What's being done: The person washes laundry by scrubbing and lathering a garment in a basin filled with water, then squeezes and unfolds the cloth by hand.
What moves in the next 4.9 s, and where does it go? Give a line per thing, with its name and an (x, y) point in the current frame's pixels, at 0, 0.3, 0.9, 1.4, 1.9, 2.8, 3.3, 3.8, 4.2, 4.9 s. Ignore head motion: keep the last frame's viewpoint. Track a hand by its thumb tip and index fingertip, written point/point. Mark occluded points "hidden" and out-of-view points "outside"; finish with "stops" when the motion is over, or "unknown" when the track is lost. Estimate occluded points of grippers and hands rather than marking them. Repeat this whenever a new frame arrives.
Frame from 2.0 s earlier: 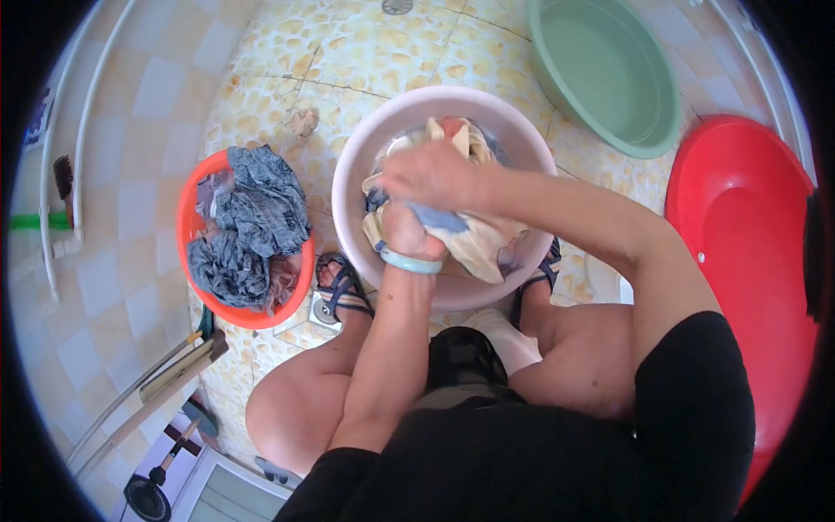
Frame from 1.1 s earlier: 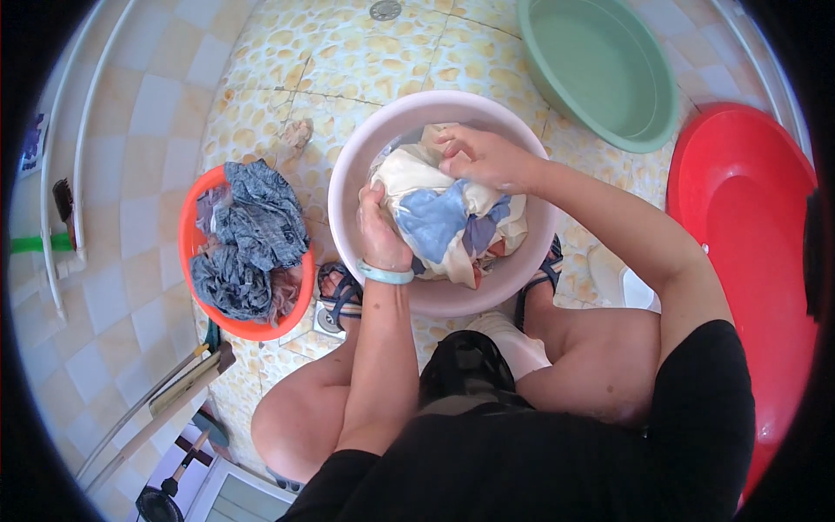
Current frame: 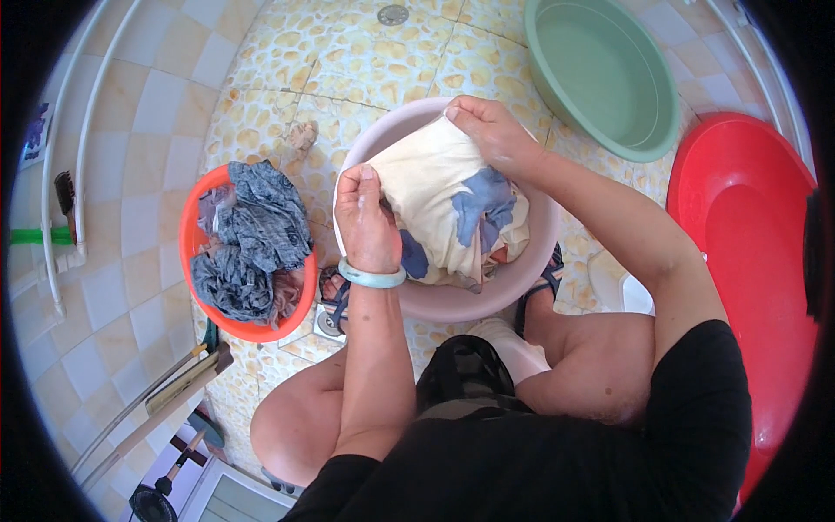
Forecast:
cream garment with blue and rust leaf pattern: (446, 206) (447, 205) (444, 203) (443, 188) (439, 192) (442, 196) (449, 199) (443, 206) (441, 211) (454, 219)
left hand: (369, 168)/(376, 166) (369, 165)/(382, 160) (349, 173)/(358, 168) (498, 210)/(503, 186) (500, 219)/(504, 191) (371, 189)/(373, 166) (382, 185)/(392, 165) (376, 179)/(376, 162) (375, 173)/(371, 162) (406, 170)/(431, 161)
right hand: (449, 113)/(441, 126) (446, 107)/(436, 125) (448, 110)/(442, 117) (467, 103)/(456, 108) (479, 99)/(471, 101) (468, 93)/(452, 94) (463, 108)/(459, 120) (446, 132)/(442, 134) (440, 155)/(433, 149) (395, 174)/(409, 172)

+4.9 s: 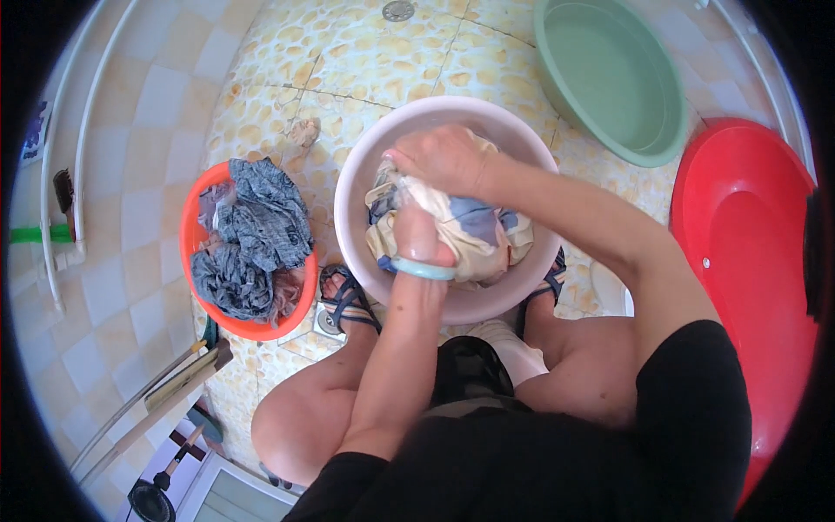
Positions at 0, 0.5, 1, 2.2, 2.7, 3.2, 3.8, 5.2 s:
cream garment with blue and rust leaf pattern: (457, 222) (457, 182) (460, 231) (460, 210) (457, 188) (459, 228) stops
left hand: (409, 170)/(434, 162) (395, 180)/(413, 171) (411, 185)/(428, 173) (416, 186)/(428, 176) (405, 193)/(426, 181) (407, 184)/(424, 171) (402, 182)/(419, 171) (411, 180)/(436, 171)
right hand: (398, 174)/(412, 172) (377, 187)/(397, 189) (393, 200)/(411, 193) (382, 206)/(382, 197) (387, 216)/(388, 210) (390, 168)/(396, 167) (383, 196)/(386, 193) (387, 182)/(385, 171)

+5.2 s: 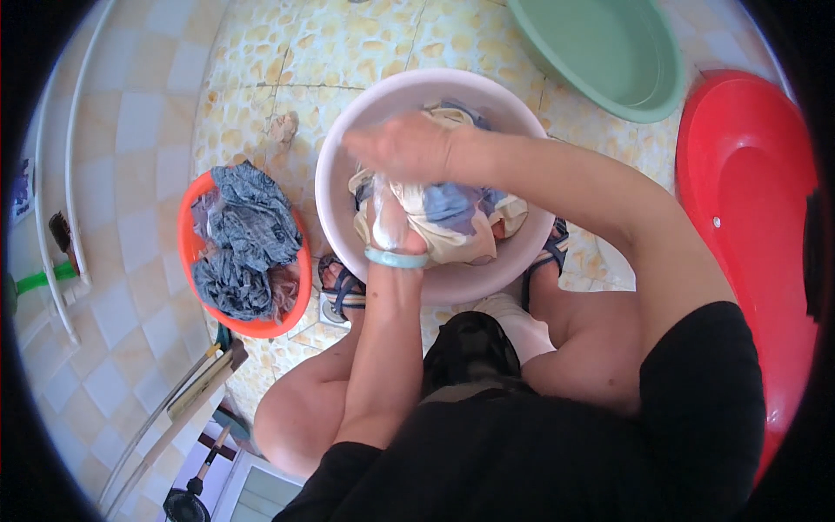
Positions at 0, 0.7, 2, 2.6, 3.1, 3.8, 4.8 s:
cream garment with blue and rust leaf pattern: (444, 202) (431, 189) (437, 192) (436, 192) (434, 203) (441, 203) (438, 147)
left hand: (388, 162)/(413, 150) (332, 163)/(373, 133) (333, 159)/(373, 137) (336, 161)/(373, 139) (353, 159)/(376, 144) (365, 161)/(385, 143) (436, 181)/(376, 145)
right hand: (361, 169)/(357, 159) (401, 103)/(401, 110) (416, 142)/(410, 148) (427, 143)/(428, 148) (395, 165)/(400, 167) (360, 149)/(371, 144) (427, 27)/(414, 42)

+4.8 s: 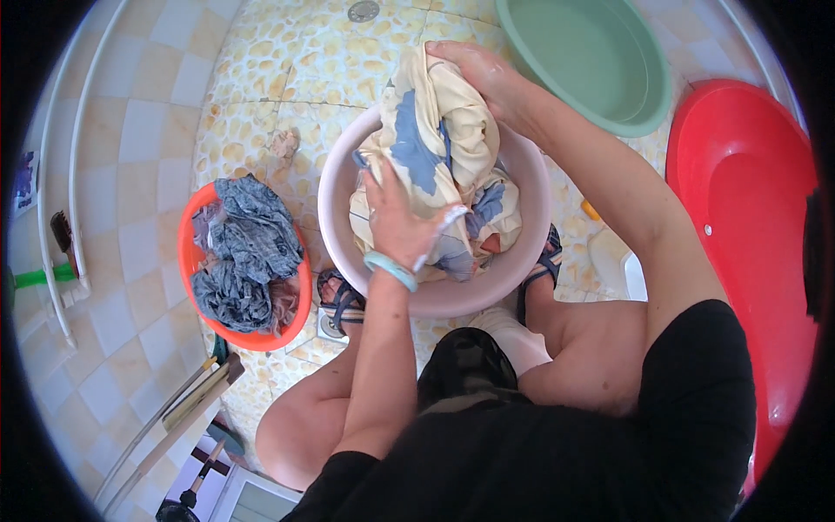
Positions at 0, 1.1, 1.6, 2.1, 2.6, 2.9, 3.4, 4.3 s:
cream garment with blue and rust leaf pattern: (437, 163) (422, 187) (434, 165) (425, 169) (443, 165) (434, 174) (423, 185) (441, 178)
left hand: (435, 197)/(376, 162) (317, 202)/(330, 180) (400, 162)/(360, 129) (319, 188)/(335, 157) (431, 197)/(406, 146) (346, 180)/(356, 152) (340, 171)/(356, 166) (376, 181)/(408, 168)
right hand: (428, 47)/(416, 62) (495, 131)/(473, 110) (487, 109)/(412, 96) (476, 79)/(434, 73) (459, 39)/(438, 51) (455, 54)/(443, 73) (372, 283)/(370, 265) (375, 242)/(378, 233)

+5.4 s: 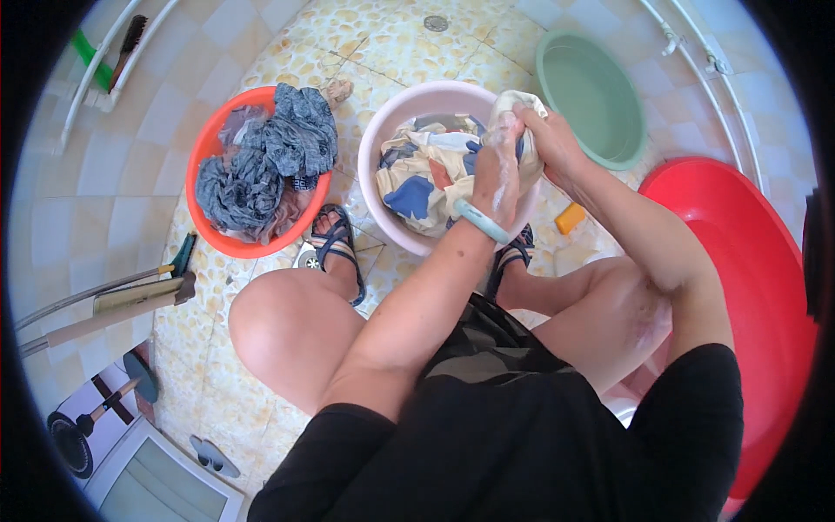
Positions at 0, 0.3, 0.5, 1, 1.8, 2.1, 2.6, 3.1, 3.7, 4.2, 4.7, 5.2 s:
cream garment with blue and rust leaf pattern: (441, 167) (468, 144) (469, 168) (447, 164) (427, 163) (445, 172) (445, 173) (462, 166) (548, 141) (487, 155) (452, 169) (452, 170)
left hand: (502, 120)/(528, 120) (435, 165)/(471, 164) (432, 139)/(477, 127) (476, 151)/(487, 138) (447, 147)/(470, 139) (483, 151)/(497, 147) (549, 212)/(524, 184) (427, 198)/(440, 199) (419, 141)/(422, 144) (420, 59)/(441, 59) (393, 126)/(397, 116) (381, 134)/(376, 128)
right hand: (514, 106)/(498, 111) (569, 59)/(545, 52) (572, 164)/(557, 138) (504, 115)/(517, 111) (455, 193)/(457, 176) (509, 127)/(519, 122) (493, 198)/(480, 161) (528, 137)/(516, 117) (691, 95)/(682, 58) (580, 119)/(556, 106) (511, 149)/(520, 130) (494, 121)/(494, 119)

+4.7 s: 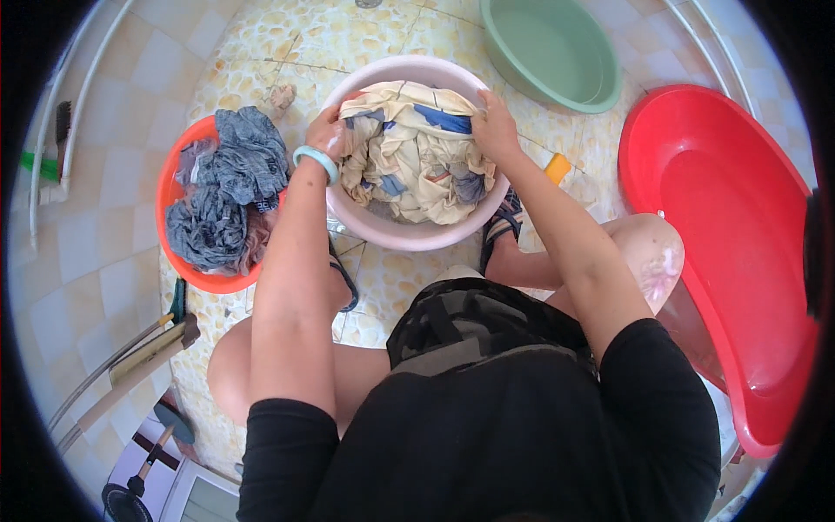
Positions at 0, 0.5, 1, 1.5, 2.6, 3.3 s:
cream garment with blue and rust leaf pattern: (417, 150) (418, 150) (417, 144) (416, 149) (442, 107) (433, 134)
left hand: (345, 121)/(349, 108) (334, 132)/(329, 127) (378, 156)/(371, 156) (322, 110)/(330, 103) outside (372, 130)/(364, 112)
right hand: (476, 115)/(483, 91) (453, 88)/(453, 85) (437, 110)/(442, 87) (469, 156)/(466, 145) (508, 52)/(510, 60) (508, 64)/(501, 69)

